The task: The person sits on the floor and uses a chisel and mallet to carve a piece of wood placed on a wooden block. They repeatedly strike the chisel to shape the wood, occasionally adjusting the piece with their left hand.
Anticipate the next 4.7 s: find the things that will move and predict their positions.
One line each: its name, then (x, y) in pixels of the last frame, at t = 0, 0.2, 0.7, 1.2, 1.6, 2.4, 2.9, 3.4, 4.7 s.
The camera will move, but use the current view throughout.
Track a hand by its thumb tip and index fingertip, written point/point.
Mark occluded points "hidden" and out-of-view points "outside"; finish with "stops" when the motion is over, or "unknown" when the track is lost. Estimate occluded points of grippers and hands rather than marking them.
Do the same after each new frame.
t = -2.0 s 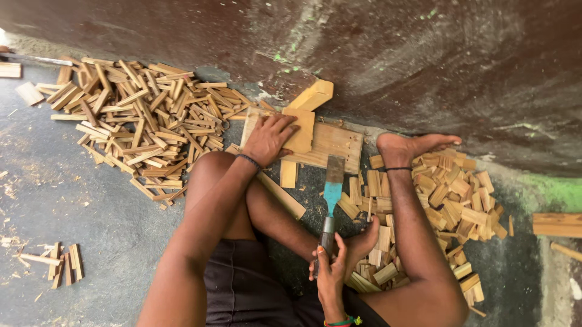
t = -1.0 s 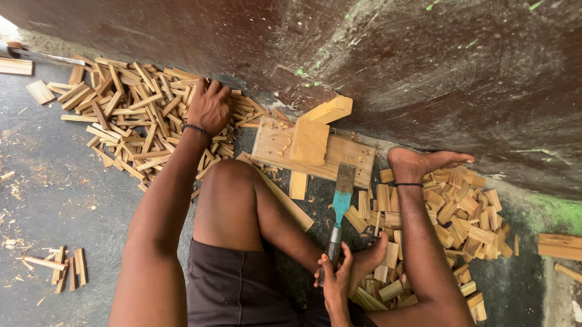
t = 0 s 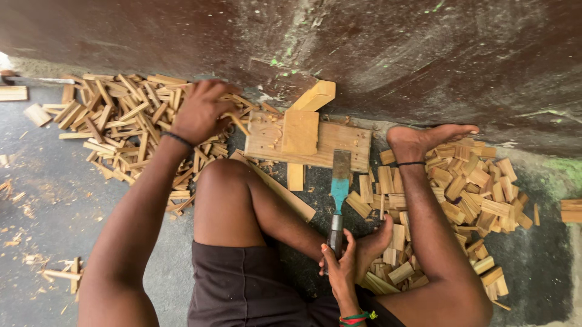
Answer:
chisel with teal blade: (337, 210) (339, 210) (340, 210) (338, 211) (340, 212) (341, 213) (340, 212) (340, 215) (318, 208)
thin wooden stick: (237, 122) (286, 140) (301, 144) (303, 142) (309, 135) (308, 125) stops
left hand: (228, 122)/(235, 115) (275, 136)/(284, 130) (309, 136)/(307, 136) (290, 132)/(282, 124) (311, 142)/(297, 139) (316, 126)/(298, 126) (303, 157)/(296, 122) (307, 158)/(293, 118) (345, 206)/(330, 202)
right hand: (322, 245)/(343, 231) (324, 246)/(342, 232) (324, 247)/(342, 232) (324, 248)/(343, 233) (324, 248)/(344, 233) (325, 250)/(345, 234) (329, 252)/(346, 235) (327, 253)/(347, 237) (320, 251)/(328, 230)

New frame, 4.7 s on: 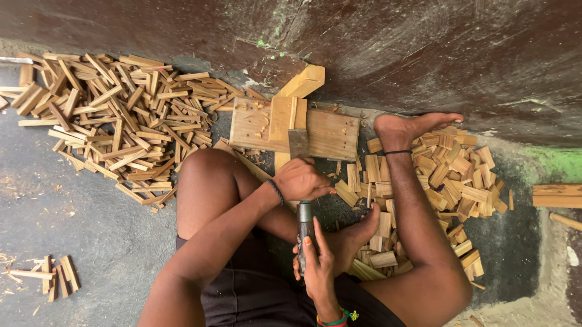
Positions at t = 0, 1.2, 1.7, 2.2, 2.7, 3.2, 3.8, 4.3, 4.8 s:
chisel with teal blade: (304, 196) (312, 186) (304, 182) (304, 180) (300, 160) (345, 159) (345, 172) (346, 173) (306, 179)
left hand: (332, 194)/(317, 189) (340, 182)/(331, 176) (332, 177)/(321, 175) (332, 173)/(315, 168) (325, 147)/(317, 147) (289, 144)/(297, 134) (285, 114)/(284, 109) (290, 108)/(279, 99) (290, 100)/(279, 100)
right hand: (306, 239)/(314, 218) (311, 225)/(322, 205) (306, 227)/(317, 206) (303, 221)/(316, 198) (295, 197)/(310, 174) (340, 199)/(347, 180) (339, 212)/(350, 194) (338, 211)/(349, 192) (299, 215)/(314, 195)

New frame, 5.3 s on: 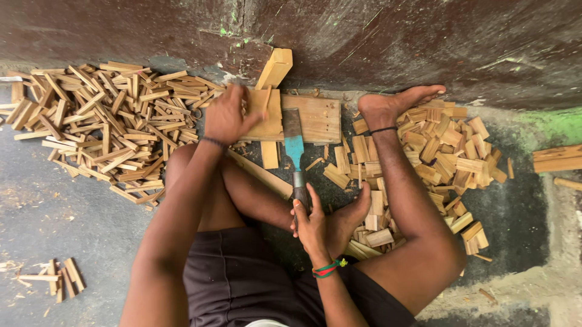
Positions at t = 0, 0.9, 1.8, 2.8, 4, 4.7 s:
chisel with teal blade: (297, 168) (304, 167) (308, 169) (298, 186) (290, 181) (285, 175)
left hand: (267, 111)/(245, 100) (266, 124)/(249, 98) (272, 124)/(256, 94) (326, 182)/(312, 178) (314, 169)/(298, 169) (310, 166)/(293, 164)
right hand: (295, 202)/(306, 184) (302, 201)/(315, 184) (305, 206)/(318, 188) (309, 227)/(315, 206) (294, 225)/(306, 204) (286, 219)/(302, 194)

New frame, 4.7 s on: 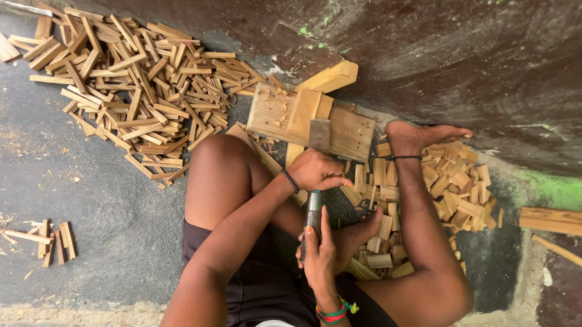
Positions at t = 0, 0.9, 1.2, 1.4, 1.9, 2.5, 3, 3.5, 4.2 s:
chisel with teal blade: (316, 186) (321, 166) (324, 161) (331, 164) (322, 174) (320, 166) (356, 187) (345, 193) (348, 195)
left hand: (348, 184)/(328, 177) (357, 161)/(342, 149) (357, 159)/(338, 149) (366, 163)/(349, 154) (353, 168)/(335, 163) (354, 162)/(333, 153) (334, 161)/(333, 155) (320, 132)/(317, 111) (315, 132)/(310, 114)
right hand: (308, 229)/(325, 206) (311, 196)/(328, 177) (315, 196)/(329, 175) (330, 201)/(338, 181) (319, 214)/(330, 193) (310, 204)/(327, 184) (350, 222)/(357, 206) (336, 226)/(346, 212) (340, 230)/(352, 215)

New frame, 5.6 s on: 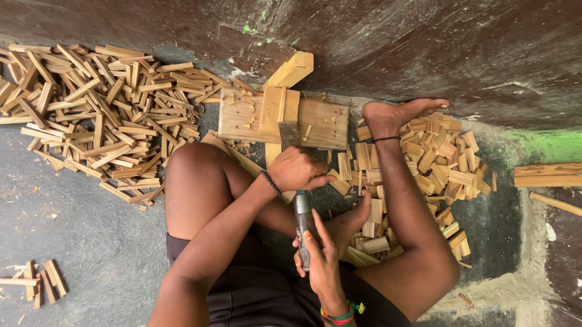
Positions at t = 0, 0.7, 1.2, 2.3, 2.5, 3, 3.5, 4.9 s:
chisel with teal blade: (300, 189) (296, 188) (295, 182) (319, 160) (317, 170) (304, 182) (301, 173) (305, 165)
left hand: (332, 181)/(315, 176) (328, 177)/(308, 173) (327, 172)/(309, 165) (352, 160)/(337, 150) (350, 168)/(338, 161) (335, 175)/(321, 169) (327, 159)/(313, 156) (329, 151)/(315, 148)
right hand: (307, 235)/(313, 211) (297, 235)/(307, 207) (293, 225)/(306, 200) (321, 197)/(326, 177) (321, 212)/(326, 190) (311, 228)/(319, 204) (303, 216)/(313, 191) (308, 209)/(317, 182)

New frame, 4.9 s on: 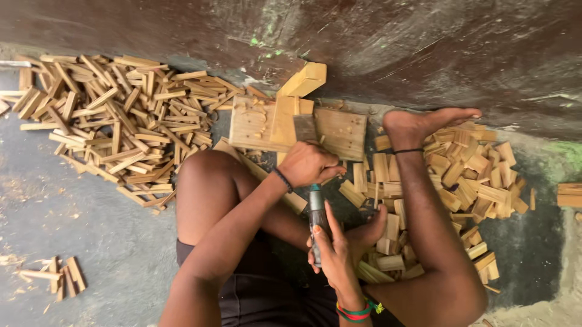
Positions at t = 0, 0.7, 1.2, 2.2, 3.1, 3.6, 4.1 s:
chisel with teal blade: (315, 184) (307, 166) (323, 178) (339, 191) (341, 188) (318, 209) (308, 205)
thin wooden stick: (296, 107) (296, 107) (296, 107) (294, 124) (298, 121) stops
left hand: (340, 171)/(325, 168) (336, 155)/(327, 150) (304, 154)/(302, 138) (296, 141)/(288, 124) (297, 143)/(285, 123) (343, 212)/(344, 181) (339, 205)/(324, 196)
right hand: (315, 230)/(326, 202) (299, 205)/(317, 179) (319, 219)/(330, 195) (321, 229)/(343, 210) (324, 225)/(344, 207) (317, 257)/(330, 233) (315, 252)/(322, 229)

